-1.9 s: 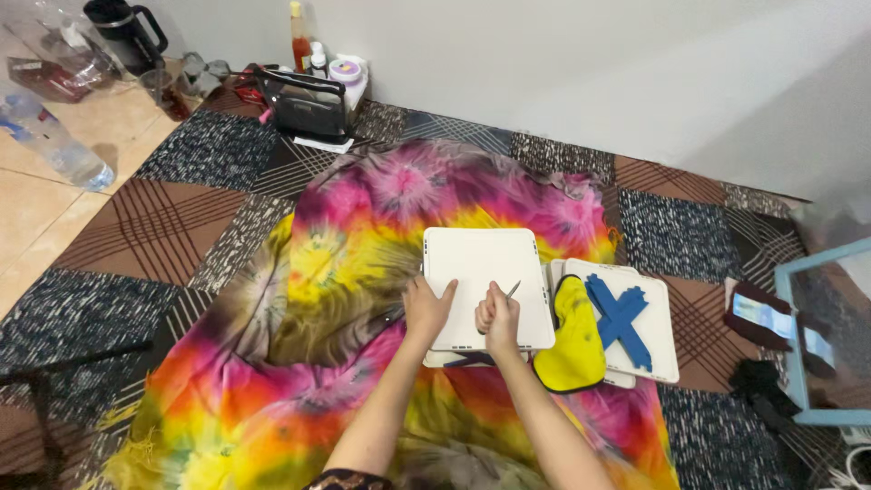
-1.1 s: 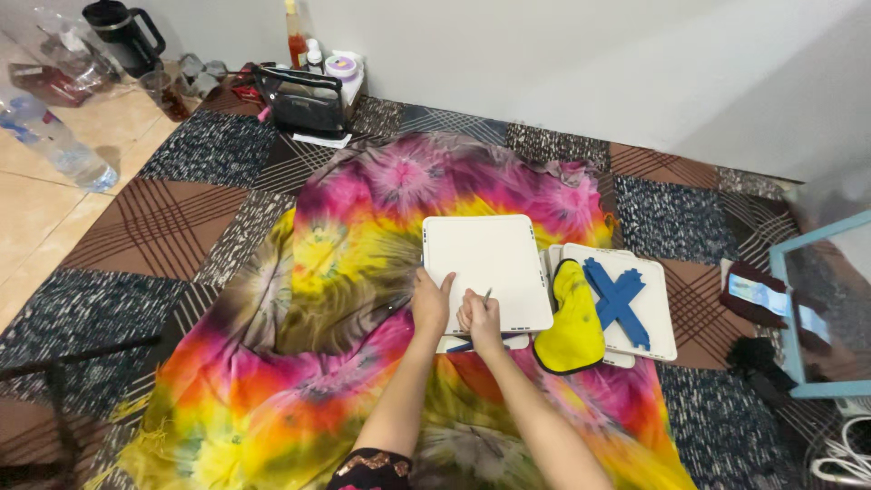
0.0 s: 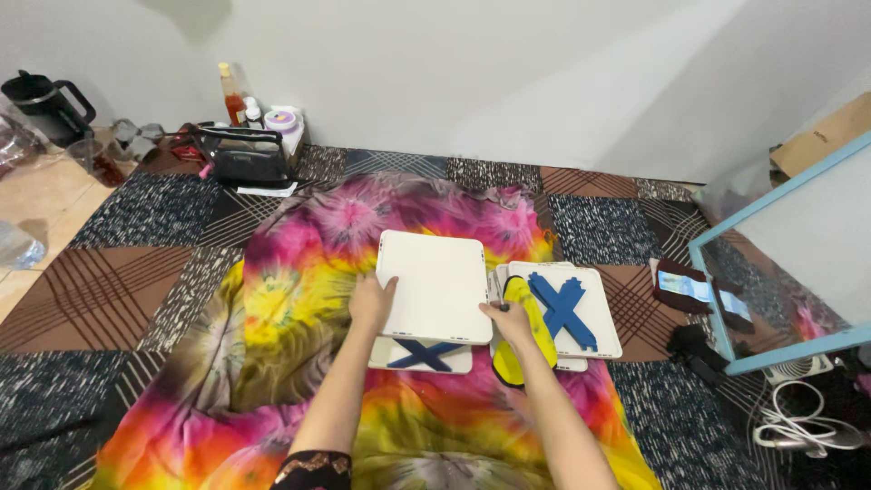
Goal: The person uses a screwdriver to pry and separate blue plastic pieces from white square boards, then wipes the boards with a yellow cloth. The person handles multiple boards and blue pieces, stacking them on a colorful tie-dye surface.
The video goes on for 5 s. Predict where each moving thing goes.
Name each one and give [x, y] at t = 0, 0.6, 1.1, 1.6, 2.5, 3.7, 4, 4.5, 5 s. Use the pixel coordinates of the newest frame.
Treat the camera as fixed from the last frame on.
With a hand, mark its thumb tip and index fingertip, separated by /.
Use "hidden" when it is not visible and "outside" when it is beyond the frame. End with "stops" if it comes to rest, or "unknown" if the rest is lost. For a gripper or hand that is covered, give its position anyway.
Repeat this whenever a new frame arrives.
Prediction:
white tiered plastic rack: [433, 284] [407, 292] [390, 287] [401, 283] [401, 294] [404, 292] [403, 292] [399, 298] [399, 298]
black-handled screwdriver: [501, 308] [478, 275] [479, 292] [477, 276] hidden hidden hidden [506, 302] [486, 288]
yellow and gray cloth: [525, 331] [525, 331] [525, 331] [525, 331] [525, 331] [518, 327] [496, 306] [492, 311] [477, 296]
left hand: [396, 280]/[374, 279] [366, 301]/[354, 304] [315, 259]/[297, 253] [348, 289]/[343, 287] [368, 278]/[346, 259] [381, 279]/[357, 262] [382, 282]/[357, 264] [474, 314]/[477, 294] [490, 347]/[487, 329]
right hand: [480, 305]/[486, 308] [459, 279]/[479, 277] [457, 293]/[471, 297] [460, 286]/[474, 271] [447, 280]/[464, 287] [531, 309]/[544, 309] [500, 280]/[509, 276] [510, 308]/[517, 296] [490, 291]/[493, 274]

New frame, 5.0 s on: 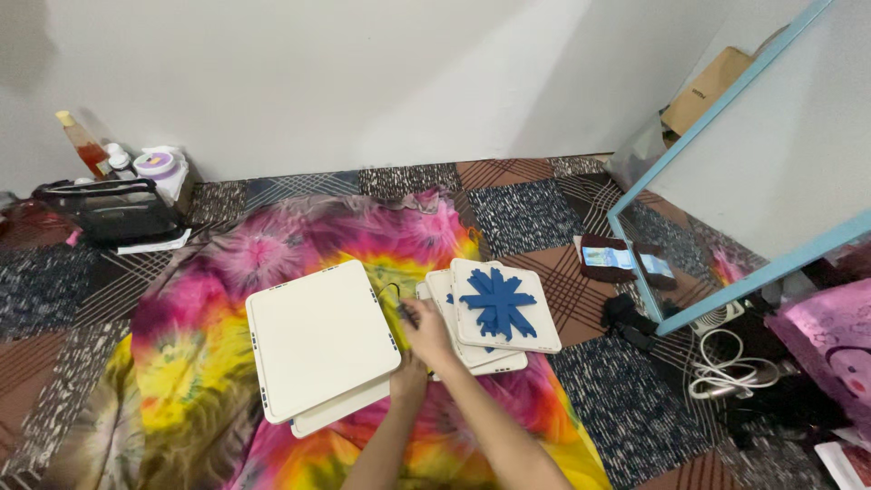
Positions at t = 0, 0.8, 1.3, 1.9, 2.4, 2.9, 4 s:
black-handled screwdriver: [407, 313] [351, 354] stops
yellow and gray cloth: [399, 324] [413, 324] [431, 305] [354, 281] [276, 292] [340, 346] [235, 319]
blue plastic cross: [497, 301] [497, 301] [497, 301] [497, 301] [436, 289] [372, 294] [342, 306]
white square board: [504, 305] [507, 302] [495, 294] [445, 325] [432, 344] stops
left hand: [426, 373]/[419, 354] [441, 329]/[433, 329] [420, 285]/[412, 285] [352, 267]/[323, 265] [265, 265]/[245, 258] [332, 322]/[297, 289] [288, 309]/[261, 296]
right hand: [404, 319]/[405, 301] [505, 304]/[539, 298] [534, 315]/[544, 310] [483, 315]/[490, 303] [439, 313]/[449, 306] [371, 320]/[364, 323] [347, 345]/[332, 343]

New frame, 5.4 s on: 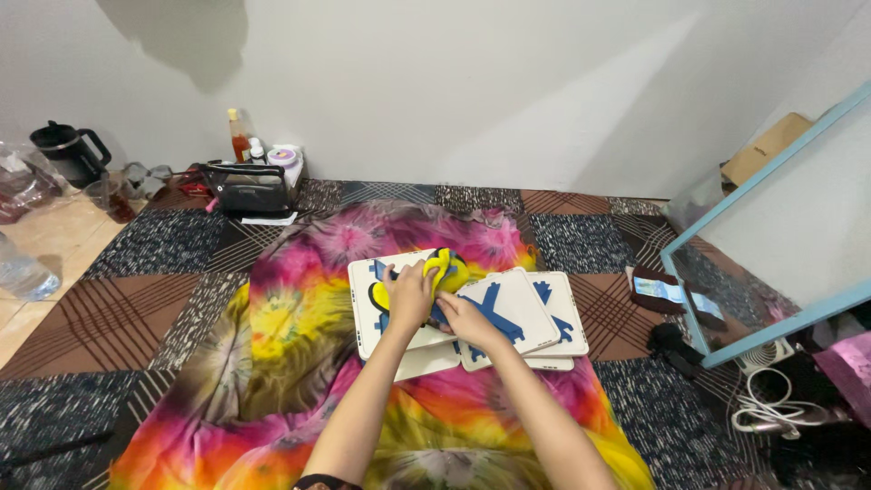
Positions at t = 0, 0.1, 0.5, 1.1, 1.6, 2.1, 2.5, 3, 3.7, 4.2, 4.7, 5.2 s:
yellow and gray cloth: [427, 276] [416, 273] [412, 252] [437, 248] [422, 291] [423, 295] [485, 240] [423, 268] [454, 268] [458, 246] [491, 229] [426, 278]
blue plastic cross: [418, 295] [417, 294] [455, 260] [446, 268] [429, 252] [428, 248] [408, 249] [429, 256] [438, 253] [464, 293] [464, 297] [437, 262]
left hand: [435, 270]/[427, 269] [431, 267]/[423, 271] [424, 263]/[424, 257] [423, 275]/[418, 260] [400, 258]/[414, 255] [394, 256]/[411, 248] [379, 262]/[395, 248] [369, 267]/[412, 256] [420, 272]/[427, 256] [449, 296]/[455, 282] [438, 298]/[448, 285] [412, 289]/[417, 271]
right hand: [438, 304]/[430, 302] [436, 308]/[427, 302] [470, 281]/[456, 273] [446, 292]/[447, 275] [431, 284]/[447, 253] [440, 284]/[430, 285] [512, 244]/[508, 241] [420, 298]/[398, 279] [436, 284]/[437, 256] [442, 235]/[449, 227] [493, 205]/[489, 222] [422, 274]/[432, 245]

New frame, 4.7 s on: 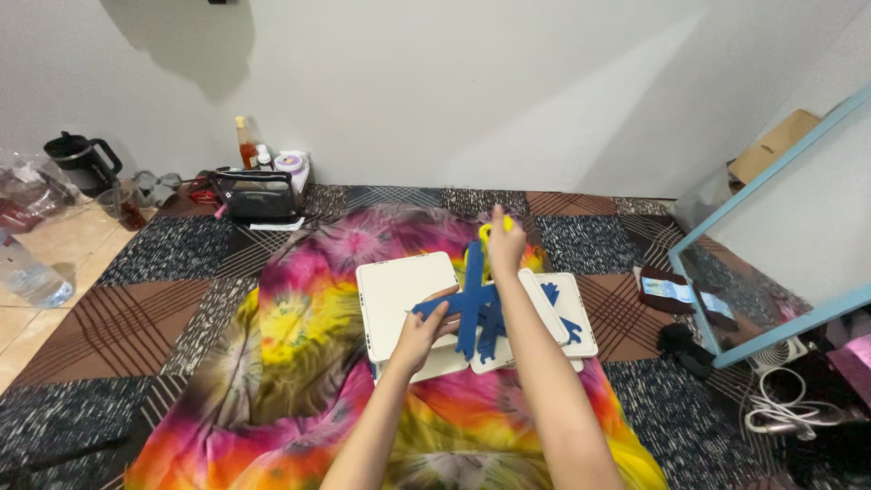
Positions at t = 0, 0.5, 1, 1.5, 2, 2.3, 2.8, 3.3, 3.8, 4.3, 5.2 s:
yellow and gray cloth: [497, 231] [433, 281] [458, 261] [439, 277] [468, 273] [489, 279] [534, 254] [469, 261] [451, 275] [463, 284] [499, 295]
blue plastic cross: [471, 299] [443, 265] [453, 290] [425, 256] [450, 260] [428, 269] [411, 279] [441, 284] [421, 281] [437, 282] [424, 290]
left hand: [445, 302]/[455, 288] [419, 292]/[423, 275] [425, 297]/[437, 283] [406, 281]/[413, 263] [447, 316]/[429, 271] [423, 289]/[411, 262] [412, 294]/[418, 296] [432, 300]/[444, 308] [417, 295]/[430, 308] [398, 295]/[440, 294] [402, 298]/[421, 334]
right hand: [497, 207]/[494, 225] [429, 277]/[438, 248] [456, 247]/[461, 256] [452, 254]/[448, 258] [471, 256]/[473, 264] [519, 254]/[493, 254] [529, 241]/[545, 232] [466, 270]/[483, 245] [447, 306]/[439, 277] [462, 312]/[460, 282] [511, 276]/[514, 264]

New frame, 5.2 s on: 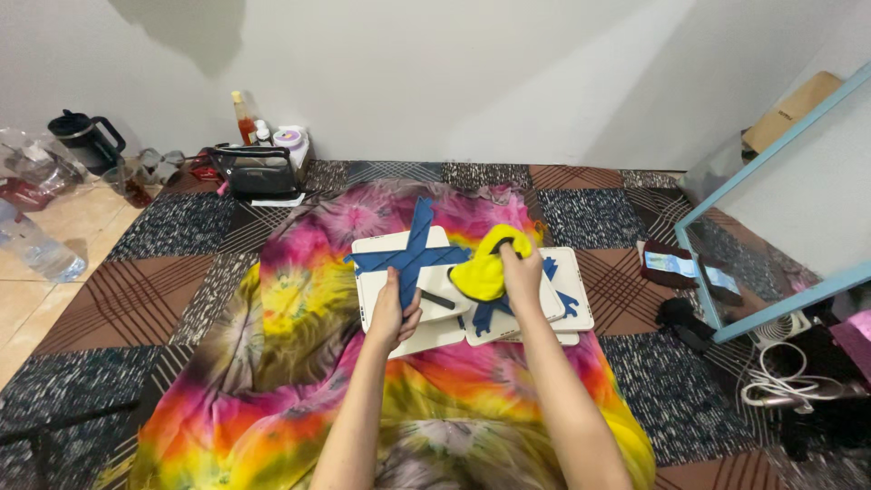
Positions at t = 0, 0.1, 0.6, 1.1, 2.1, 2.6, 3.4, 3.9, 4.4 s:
yellow and gray cloth: [489, 264] [516, 257] [449, 259] [476, 247] [441, 247] [433, 277] [498, 219] [422, 264] [448, 300]
blue plastic cross: [412, 259] [409, 255] [414, 253] [443, 255] [432, 278] [410, 263] [382, 272] [393, 270] [405, 278]
left hand: [390, 267]/[410, 302] [384, 266]/[407, 299] [395, 264]/[420, 297] [380, 268]/[390, 256] [394, 251]/[405, 227] [360, 253]/[375, 229] [328, 261]/[358, 252] [387, 252]/[375, 252] [390, 258]/[399, 236]
right hand: [501, 246]/[505, 233] [518, 243]/[529, 232] [472, 245]/[464, 228] [486, 234]/[484, 231] [438, 262]/[454, 231] [438, 303]/[415, 287] [517, 197]/[505, 198] [416, 295]/[421, 269] [433, 289]/[441, 264]

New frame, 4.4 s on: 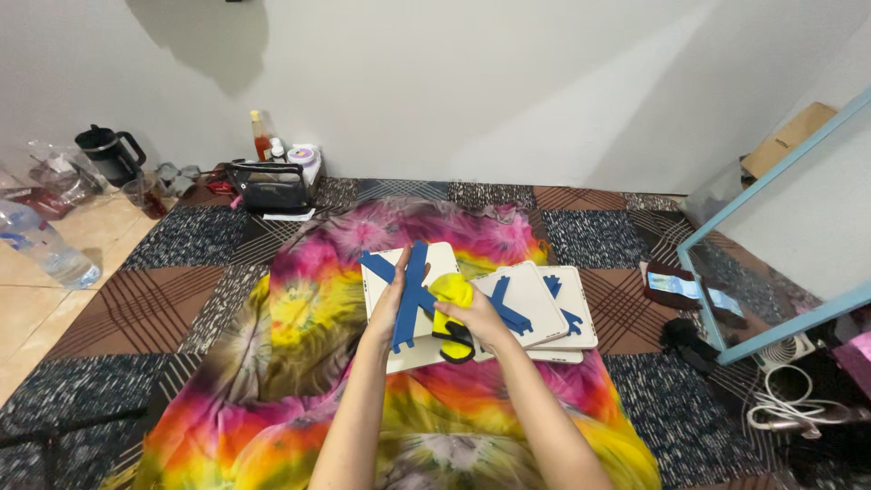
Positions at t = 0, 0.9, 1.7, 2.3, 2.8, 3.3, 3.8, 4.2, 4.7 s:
yellow and gray cloth: [452, 313] [485, 263] [533, 240] [466, 305] [489, 286] [431, 229] [446, 240] [439, 249] [428, 237]
blue plastic cross: [411, 290] [427, 272] [425, 285] [396, 267] [388, 277] [406, 274] [416, 271] [416, 269] [414, 263]
left hand: [397, 270]/[406, 249] [423, 289]/[420, 254] [428, 296]/[415, 268] [415, 275]/[386, 252] [397, 271]/[385, 273] [391, 254]/[405, 258] [377, 260]/[410, 263] [379, 258]/[405, 269] [394, 245]/[397, 247]
right hand: [438, 301]/[446, 278] [468, 281]/[475, 263] [497, 248]/[503, 237] [477, 313]/[475, 298] [489, 261]/[495, 264] [408, 307]/[410, 260] [418, 282]/[423, 244] [413, 296]/[410, 259] [417, 304]/[418, 266]

